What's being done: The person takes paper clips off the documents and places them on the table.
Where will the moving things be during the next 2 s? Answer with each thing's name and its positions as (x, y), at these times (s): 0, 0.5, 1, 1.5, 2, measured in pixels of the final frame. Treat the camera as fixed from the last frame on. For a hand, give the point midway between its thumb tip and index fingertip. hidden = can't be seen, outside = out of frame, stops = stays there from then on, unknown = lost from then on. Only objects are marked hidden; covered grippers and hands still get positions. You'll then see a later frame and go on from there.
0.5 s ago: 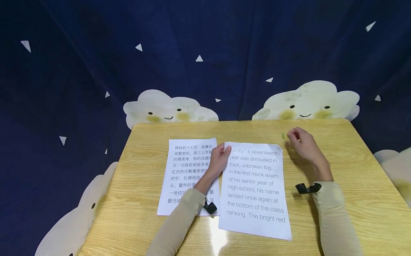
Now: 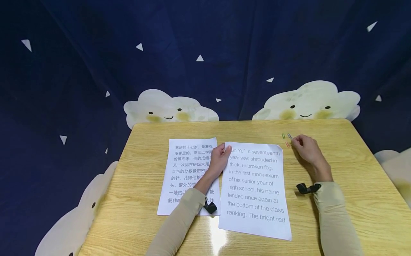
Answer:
English text document: (254, 188) (254, 187) (254, 186) (255, 178) (253, 174)
left hand: (235, 147) (234, 147) (234, 147) (234, 142) (232, 137)

